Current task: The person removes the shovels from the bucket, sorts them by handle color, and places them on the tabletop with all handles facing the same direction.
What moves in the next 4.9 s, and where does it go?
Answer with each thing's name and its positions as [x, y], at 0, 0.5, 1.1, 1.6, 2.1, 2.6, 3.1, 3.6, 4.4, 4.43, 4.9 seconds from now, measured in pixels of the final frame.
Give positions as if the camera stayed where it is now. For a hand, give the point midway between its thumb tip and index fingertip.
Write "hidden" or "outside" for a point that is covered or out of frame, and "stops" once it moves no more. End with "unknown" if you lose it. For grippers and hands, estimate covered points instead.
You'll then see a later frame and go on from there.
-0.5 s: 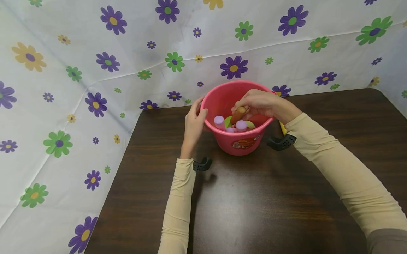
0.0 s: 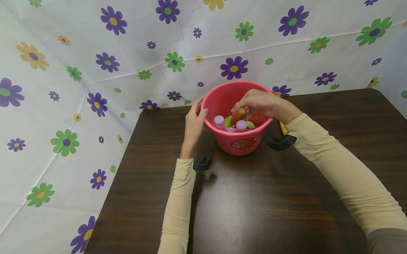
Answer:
green shovel with wooden handle: [233, 119] [235, 118] [236, 118] [236, 117] [238, 114] [239, 112] [239, 112] [240, 109] [242, 106] [242, 105] [244, 101]
right hand: [234, 112] [235, 110] [236, 109] [237, 108] [240, 104] [243, 102] [245, 101] [247, 99] [251, 94] [251, 94] [255, 90]

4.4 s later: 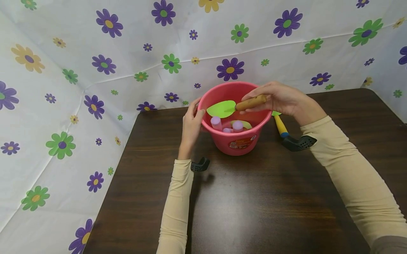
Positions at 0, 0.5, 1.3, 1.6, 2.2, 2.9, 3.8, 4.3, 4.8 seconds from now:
green shovel with wooden handle: [238, 107] [240, 103] [247, 96] [250, 92] [259, 85] [267, 83] [275, 83] stops
right hand: [247, 95] [250, 92] [262, 84] [266, 81] [274, 78] [280, 79] [284, 80] stops

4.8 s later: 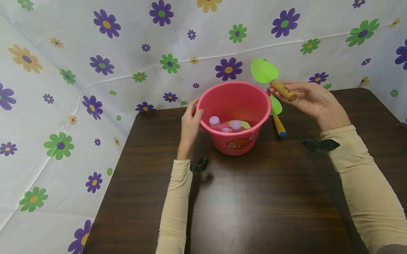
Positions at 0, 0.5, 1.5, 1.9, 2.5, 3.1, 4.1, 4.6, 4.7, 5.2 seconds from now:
green shovel with wooden handle: [273, 83] [275, 85] [278, 87] [281, 88] [284, 89] [286, 90] [291, 92] [293, 94] [294, 94] [297, 96]
right hand: [283, 81] [284, 82] [288, 85] [290, 86] [294, 88] [296, 88] [301, 92] [304, 93] [305, 94] [308, 95]

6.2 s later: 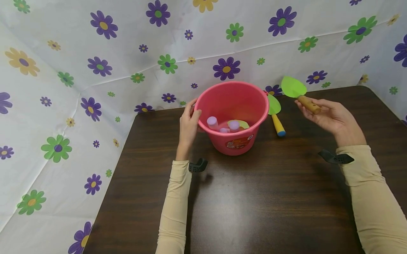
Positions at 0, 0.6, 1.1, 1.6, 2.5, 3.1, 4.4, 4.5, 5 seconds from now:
green shovel with wooden handle: [301, 98] [302, 100] [303, 104] [303, 106] [302, 110] stops
right hand: [312, 97] [312, 100] [312, 103] [310, 106] [309, 110] stops

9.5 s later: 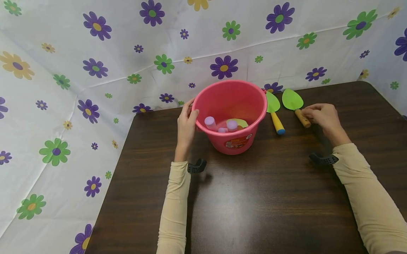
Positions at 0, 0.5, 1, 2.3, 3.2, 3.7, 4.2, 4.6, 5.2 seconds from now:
right hand: [306, 108] [307, 106] [306, 103] [297, 99] [287, 100] [285, 100] [283, 100] [279, 100] [271, 99]

